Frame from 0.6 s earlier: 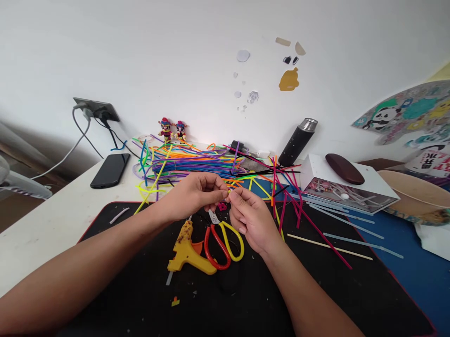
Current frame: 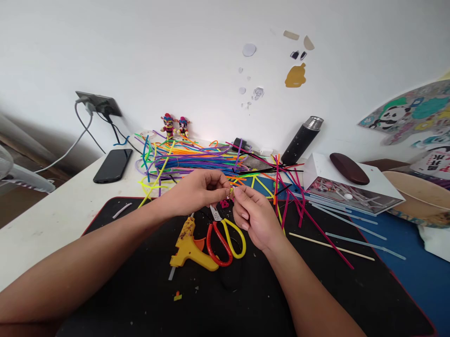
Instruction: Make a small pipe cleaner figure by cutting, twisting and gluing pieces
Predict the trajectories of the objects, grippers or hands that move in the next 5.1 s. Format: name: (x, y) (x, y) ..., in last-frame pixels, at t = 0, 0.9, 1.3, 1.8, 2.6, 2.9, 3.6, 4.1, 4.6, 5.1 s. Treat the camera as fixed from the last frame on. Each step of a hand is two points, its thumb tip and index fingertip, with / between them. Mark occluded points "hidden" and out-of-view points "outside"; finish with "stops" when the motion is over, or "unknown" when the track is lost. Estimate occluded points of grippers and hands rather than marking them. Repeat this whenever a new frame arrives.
scissors with red and yellow handles: (223, 235) (223, 235) (223, 235) (223, 235) (223, 235) (223, 235) (223, 235) (220, 230) (221, 232) (243, 208)
tiny yellow pipe cleaner loop: (231, 191) (233, 189) (232, 188) (234, 185) (231, 189) (229, 190) (224, 194) (211, 166) (212, 169) (215, 167)
left hand: (237, 195)/(227, 196) (237, 193)/(230, 194) (236, 191)/(226, 193) (241, 191)/(230, 192) (234, 186)/(228, 194) (233, 188)/(227, 194) (224, 191)/(220, 196) (218, 162)/(207, 170) (220, 167)/(209, 172) (218, 166)/(211, 172)
right hand: (235, 187)/(234, 198) (237, 184)/(236, 196) (236, 185)/(234, 199) (234, 185)/(235, 198) (234, 184)/(234, 199) (232, 184)/(233, 200) (228, 188)/(229, 202) (215, 229)/(219, 226) (222, 241)/(219, 230) (239, 203)/(240, 208)

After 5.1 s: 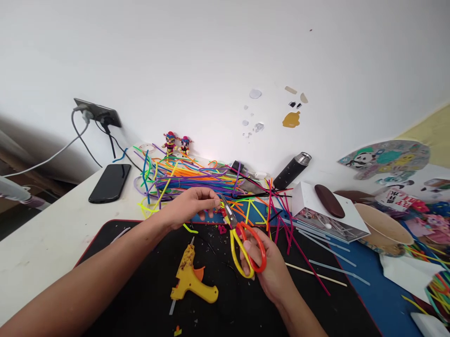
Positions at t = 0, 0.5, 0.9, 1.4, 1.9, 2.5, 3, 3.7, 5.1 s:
scissors with red and yellow handles: (243, 240) (235, 251) (235, 250) (234, 251) (231, 252) (229, 252) (228, 255) (226, 261) (228, 267)
tiny yellow pipe cleaner loop: (221, 204) (229, 218) (219, 199) (219, 195) (220, 205) (220, 214) (218, 217) (216, 227) (221, 208)
left hand: (225, 205)/(217, 207) (235, 218)/(225, 218) (225, 197)/(216, 202) (220, 194)/(214, 199) (221, 206)/(215, 210) (218, 215)/(215, 218) (215, 221)/(213, 223) (211, 224)/(210, 227) (223, 209)/(216, 213)
right hand: (242, 240)/(240, 241) (235, 241)/(223, 237) (237, 238)/(218, 235) (234, 235)/(216, 238) (221, 235)/(212, 239) (216, 236)/(212, 244) (215, 240)/(214, 254) (209, 246)/(211, 260) (229, 222)/(227, 228)

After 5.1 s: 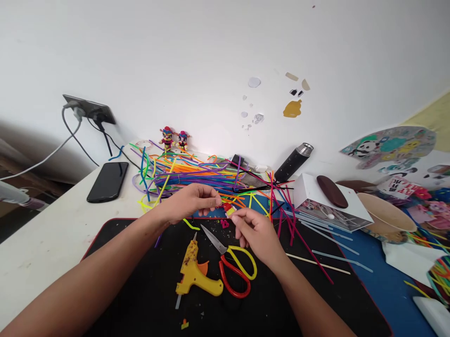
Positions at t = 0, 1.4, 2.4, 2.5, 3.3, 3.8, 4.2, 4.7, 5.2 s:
tiny yellow pipe cleaner loop: (222, 203) (228, 212) (230, 212) (230, 212) hidden hidden hidden (228, 208) (230, 209)
left hand: (225, 204)/(218, 208) (232, 213)/(223, 219) (235, 214)/(227, 217) (234, 214)/(226, 216) (209, 206)/(209, 208) (208, 212)/(207, 216) (208, 212)/(204, 216) (232, 206)/(224, 211) (234, 208)/(226, 212)
right hand: (231, 216)/(230, 222) (229, 212)/(231, 216) (231, 210)/(232, 215) (231, 209)/(232, 214) (240, 203)/(240, 208) (233, 207)/(234, 213) (228, 212)/(228, 216) (230, 210)/(229, 214) (231, 210)/(232, 215)

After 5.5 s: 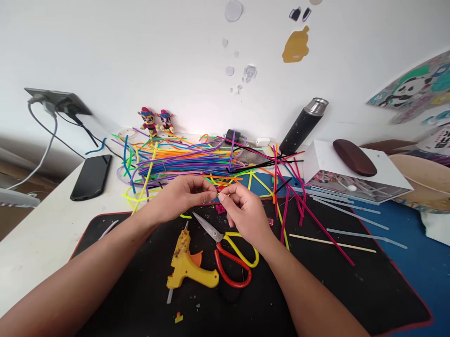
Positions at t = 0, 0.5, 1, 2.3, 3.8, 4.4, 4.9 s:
tiny yellow pipe cleaner loop: (217, 195) (216, 197) (216, 198) (214, 201) (211, 202) stops
left hand: (218, 195)/(214, 199) (219, 199)/(212, 202) (219, 199)/(212, 202) (216, 204)/(210, 205) (210, 207)/(207, 208) (209, 208)/(208, 209) (206, 211)/(203, 212)
right hand: (217, 195)/(221, 200) (217, 196)/(220, 200) (218, 198)/(220, 202) (215, 201)/(218, 205) (217, 205)/(215, 207) (215, 206)/(214, 208) (214, 210)/(213, 211)

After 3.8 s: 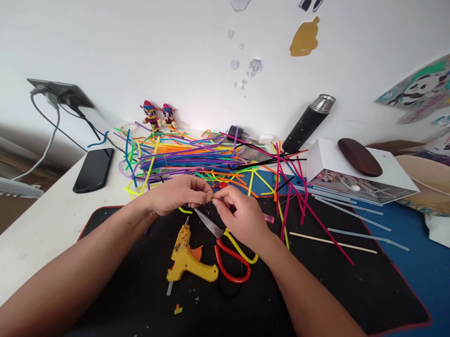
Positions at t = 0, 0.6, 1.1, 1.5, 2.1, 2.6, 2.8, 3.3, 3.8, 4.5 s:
left hand: (211, 202)/(208, 203) (210, 203)/(209, 205) (207, 206)/(204, 208) (205, 209)/(202, 209) (202, 207)/(202, 208) (205, 202)/(201, 202) (206, 203)/(203, 204) (205, 206)/(205, 206) (206, 206)/(207, 206) (216, 202)/(210, 204)

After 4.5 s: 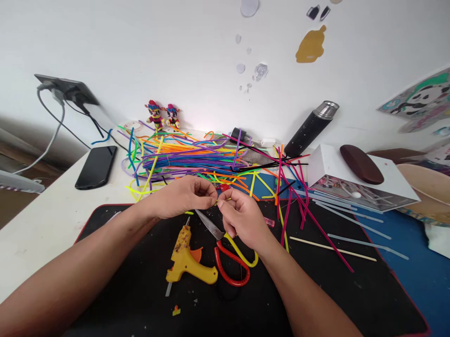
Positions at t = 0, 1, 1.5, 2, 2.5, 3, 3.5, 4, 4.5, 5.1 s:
tiny yellow pipe cleaner loop: (217, 200) (223, 196) (223, 196) (222, 196) (216, 194) hidden hidden hidden (210, 209) hidden
left hand: (219, 204)/(212, 206) (225, 201)/(220, 201) (223, 198)/(218, 201) (224, 200)/(221, 201) (218, 198)/(212, 202) (208, 204)/(207, 208) (209, 205)/(206, 208) (209, 205)/(207, 208) (208, 199)/(206, 205) (214, 200)/(212, 203)
right hand: (216, 202)/(221, 205) (223, 194)/(225, 200) (224, 193)/(226, 200) (222, 194)/(226, 200) (222, 194)/(226, 200) (220, 197)/(222, 201) (218, 200)/(219, 204) (216, 204)/(216, 207) (218, 202)/(217, 206) (220, 196)/(221, 201)

